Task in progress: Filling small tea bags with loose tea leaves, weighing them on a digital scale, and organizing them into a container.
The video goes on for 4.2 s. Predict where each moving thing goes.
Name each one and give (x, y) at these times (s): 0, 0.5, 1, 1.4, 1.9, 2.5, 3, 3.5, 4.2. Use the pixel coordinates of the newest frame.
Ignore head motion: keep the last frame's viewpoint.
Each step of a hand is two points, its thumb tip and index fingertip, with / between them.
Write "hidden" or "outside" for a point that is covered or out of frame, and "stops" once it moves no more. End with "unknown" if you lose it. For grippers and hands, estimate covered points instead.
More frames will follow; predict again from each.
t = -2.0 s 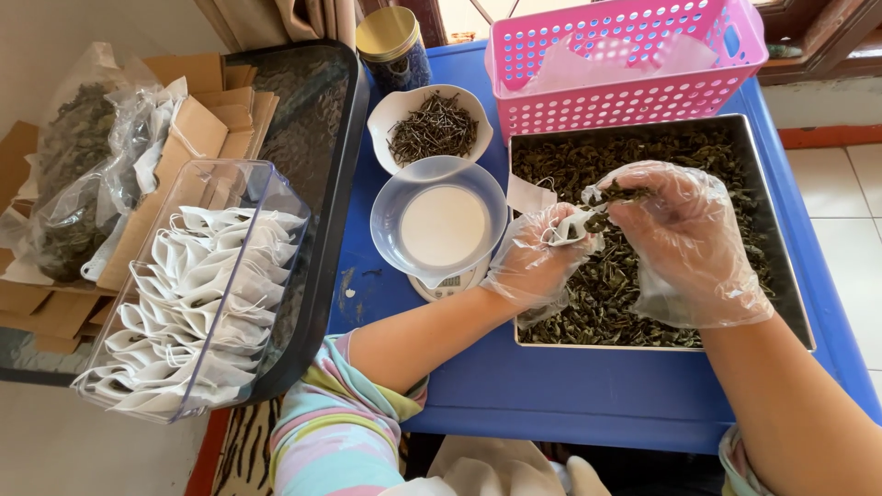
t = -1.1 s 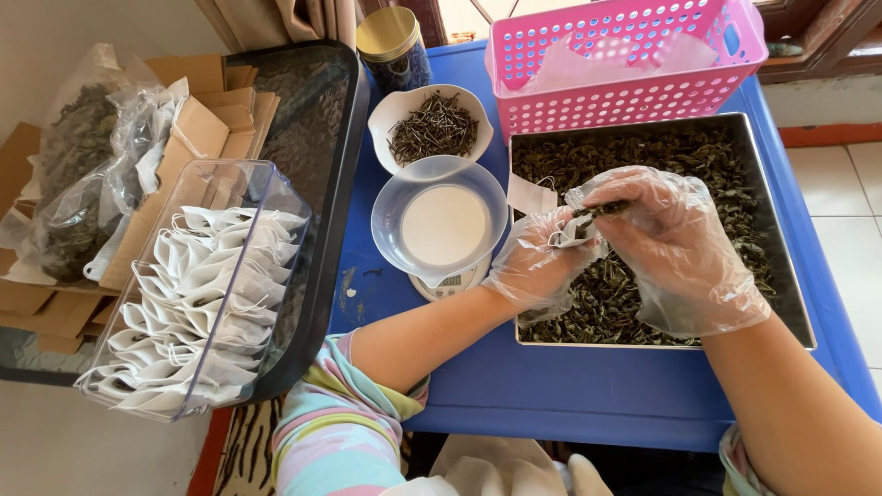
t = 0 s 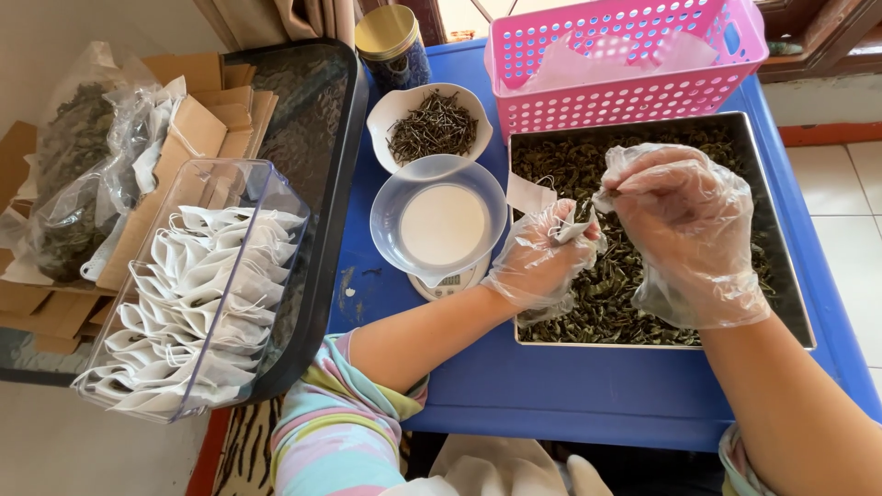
white drawstring tea bag: (569, 231) (570, 232) (569, 231) (568, 235) (564, 234) (562, 232) (576, 202) (574, 207) (570, 209)
pinch of dried tea leaves: (584, 214) (583, 215) (579, 218) (576, 223) (568, 222) (564, 224) hidden hidden hidden
left hand: (592, 245)/(581, 219) (595, 242)/(584, 215) (591, 242)/(585, 209) (576, 209)/(579, 202) (563, 201)/(569, 202) (590, 233)/(589, 204) (577, 205)/(584, 195) (564, 203)/(578, 191) (570, 212)/(565, 202)
right hand: (612, 194)/(621, 199) (627, 182)/(619, 192) (594, 213)/(586, 208) (588, 214)/(581, 215) (592, 215)/(567, 211) (583, 220)/(574, 215) (621, 183)/(606, 185) (601, 202)/(596, 196) (612, 195)/(609, 190)

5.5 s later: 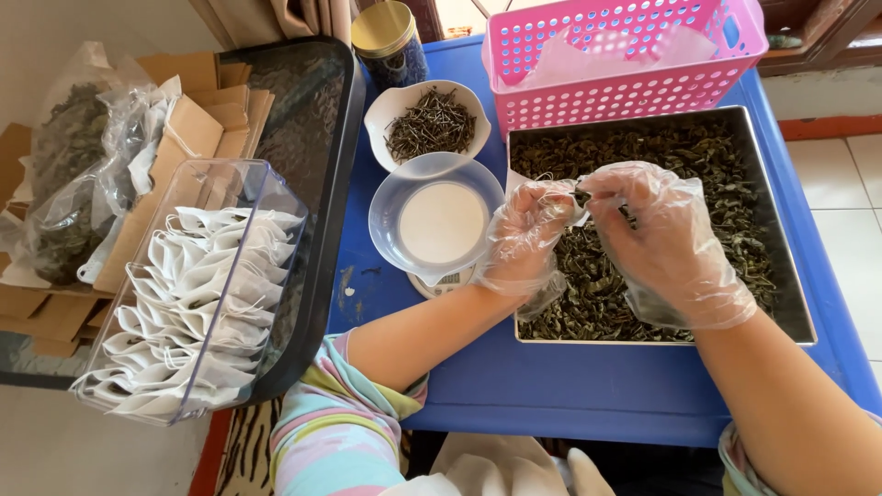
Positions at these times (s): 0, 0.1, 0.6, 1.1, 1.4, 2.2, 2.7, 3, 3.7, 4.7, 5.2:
white drawstring tea bag: (568, 204) (568, 205) (571, 208) (566, 211) (568, 213) (568, 203) (565, 204) (565, 207) (574, 189) (586, 206) (572, 196)
left hand: (570, 208)/(560, 198) (572, 208)/(560, 198) (569, 207)/(560, 195) (566, 204)/(564, 199) (562, 200)/(562, 197) (567, 202)/(567, 195) (564, 200)/(566, 197) (572, 205)/(568, 200) (578, 215)/(559, 180) (587, 220)/(589, 204) (577, 214)/(565, 194)
right hand: (606, 195)/(595, 185) (609, 191)/(600, 179) (608, 199)/(589, 191) (580, 210)/(577, 206) (597, 201)/(590, 207) (586, 197)/(578, 195) (590, 192)/(580, 185) (589, 192)/(579, 184) (603, 191)/(603, 189) (621, 177)/(614, 182) (574, 256)/(584, 243)

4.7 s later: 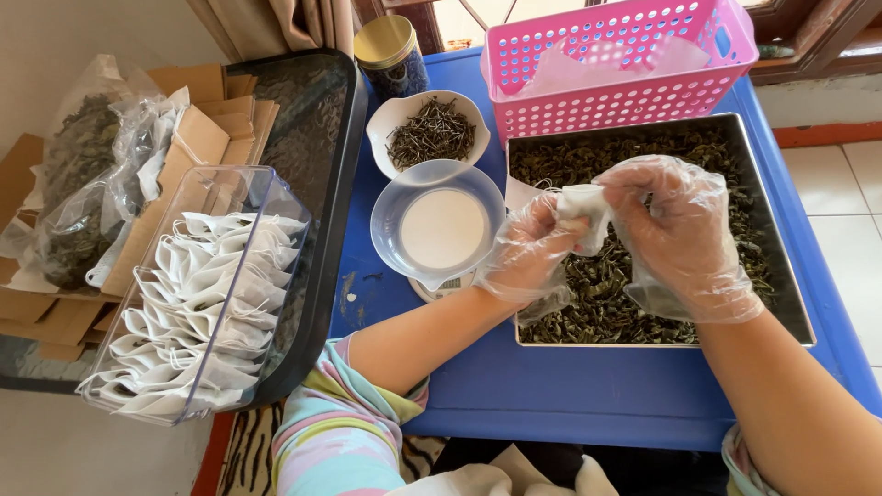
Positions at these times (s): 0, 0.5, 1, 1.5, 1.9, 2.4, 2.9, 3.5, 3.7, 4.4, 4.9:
white drawstring tea bag: (583, 211) (570, 201) (566, 203) (578, 214) (580, 213) (578, 215) (572, 212) (579, 214) stops
dried green tea leaf: hidden hidden hidden hidden hidden hidden hidden (605, 181) (598, 187) (592, 198) (585, 192)
left hand: (585, 225)/(586, 209) (575, 219)/(563, 200) (572, 218)/(572, 186) (582, 213)/(586, 201) (585, 217)/(587, 202) (587, 218)/(587, 202) (567, 226)/(570, 201) (582, 227)/(580, 200) (580, 229)/(580, 205) (574, 230)/(581, 220) (566, 234)/(581, 212)
right hand: (615, 181)/(609, 186) (572, 260)/(582, 248) (601, 198)/(599, 188) (612, 193)/(598, 184) (614, 189)/(593, 178) (622, 180)/(611, 175) (585, 252)/(590, 242) (619, 184)/(600, 178) (613, 187)/(591, 185) (611, 192)/(594, 195) (605, 197)/(603, 200)

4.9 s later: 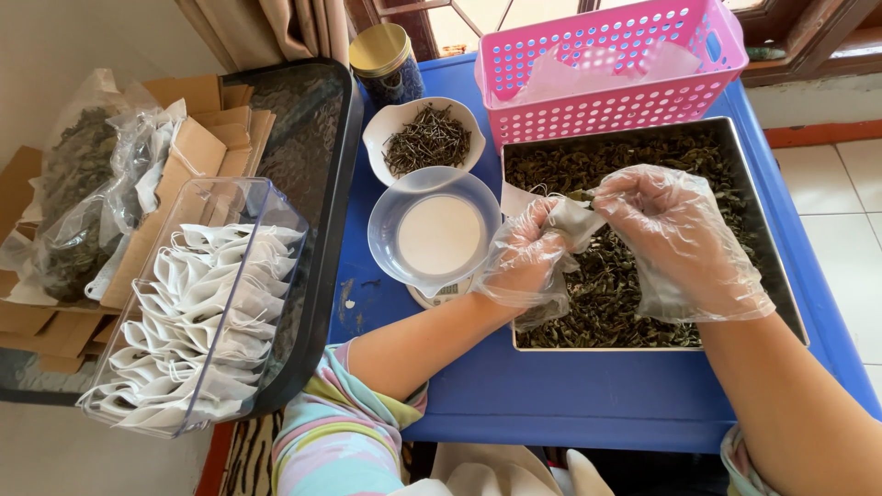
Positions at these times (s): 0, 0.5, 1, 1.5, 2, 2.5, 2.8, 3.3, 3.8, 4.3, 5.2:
white drawstring tea bag: (576, 220) (577, 223) (579, 221) (575, 216) (562, 212) (565, 210) (567, 214) (569, 211) (568, 220) (558, 222) (555, 224)
dried green tea leaf: (582, 196) (580, 198) (598, 185) hidden hidden hidden hidden hidden hidden hidden hidden
left hand: (564, 237)/(578, 214) (571, 237)/(579, 226) (574, 230)/(581, 209) (587, 225)/(581, 204) (579, 232)/(573, 216) (570, 224)/(569, 203) (567, 215)/(575, 203) (575, 224)/(572, 200) (575, 221)/(573, 207) (560, 216)/(562, 215) (566, 220)/(565, 219)
right hand: (601, 200)/(599, 204) (599, 203)/(590, 193) (611, 187)/(608, 185) (617, 186)/(605, 183) (576, 220)/(570, 210) (585, 215)/(590, 210) (593, 208)/(584, 210) (593, 210)/(579, 204) (611, 223)/(586, 220) (584, 222)/(577, 213) (570, 235)/(573, 235)

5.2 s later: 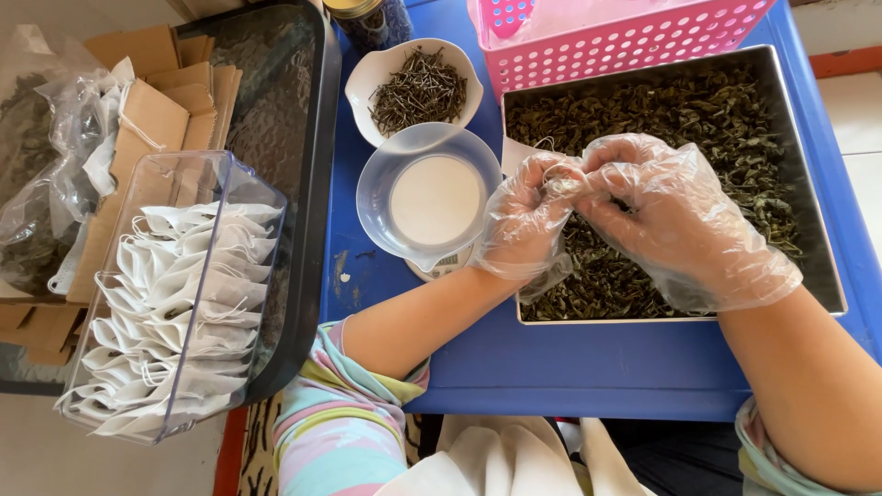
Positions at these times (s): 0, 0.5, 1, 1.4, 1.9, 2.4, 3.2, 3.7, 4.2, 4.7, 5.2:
white drawstring tea bag: (564, 183) (580, 163) (581, 171) (622, 146) (612, 141) (495, 189) (445, 172) stops
white drawstring tea bag: (517, 156) (517, 156) (517, 156) (517, 156) (517, 156) (517, 156) (517, 156) (506, 165) (508, 160) (526, 138) (608, 145)
left hand: (577, 180)/(576, 179) (590, 184)/(578, 155) (595, 186)/(587, 167) (610, 217)/(614, 204) (638, 330)/(648, 302) (638, 327)/(627, 316) (631, 334)/(646, 308) (631, 331)/(642, 305) (628, 327)/(637, 303) (630, 329)/(636, 304) (624, 240)/(650, 216)
right hand: (581, 197)/(585, 197) (608, 157)/(614, 163) (602, 162)/(610, 169) (666, 115)/(658, 129) (641, 130)/(654, 129) (507, 181)/(496, 175) (504, 181)/(546, 196) (505, 178)/(545, 200) (526, 180)/(541, 196) (533, 130)/(570, 162) (634, 145)/(641, 173)

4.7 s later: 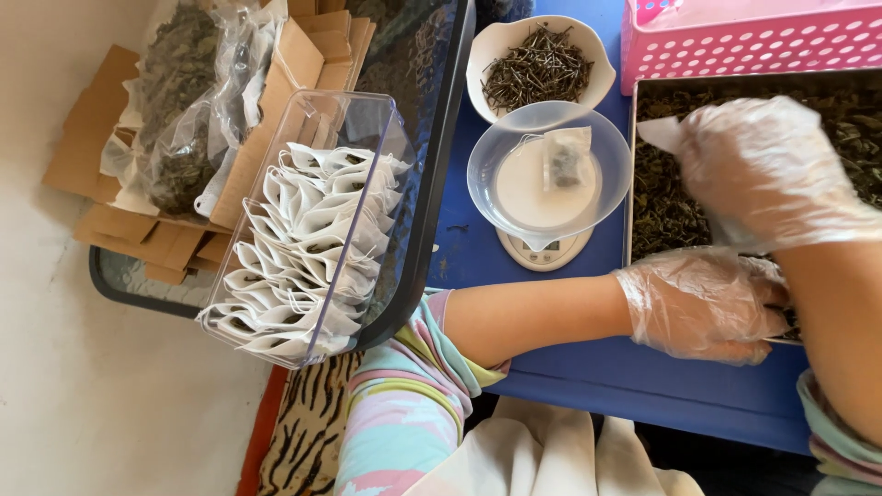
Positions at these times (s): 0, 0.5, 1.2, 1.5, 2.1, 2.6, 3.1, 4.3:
white drawstring tea bag: (663, 135) (757, 154) (735, 172) (738, 150) (721, 155) (726, 158) (726, 163) (744, 174)
left hand: (767, 352)/(769, 327) (800, 255)/(852, 232) (751, 194)/(763, 190) (756, 190)/(765, 171) (743, 174)/(733, 176) (747, 177)/(733, 174) (749, 182)/(734, 175) (745, 204)/(745, 171)
right hand: (687, 126)/(718, 165) (806, 156)/(803, 188) (754, 191)/(760, 188) (769, 177)/(784, 165) (750, 190)/(761, 176) (769, 183)/(757, 186) (772, 182)/(770, 181) (782, 196)/(776, 188)

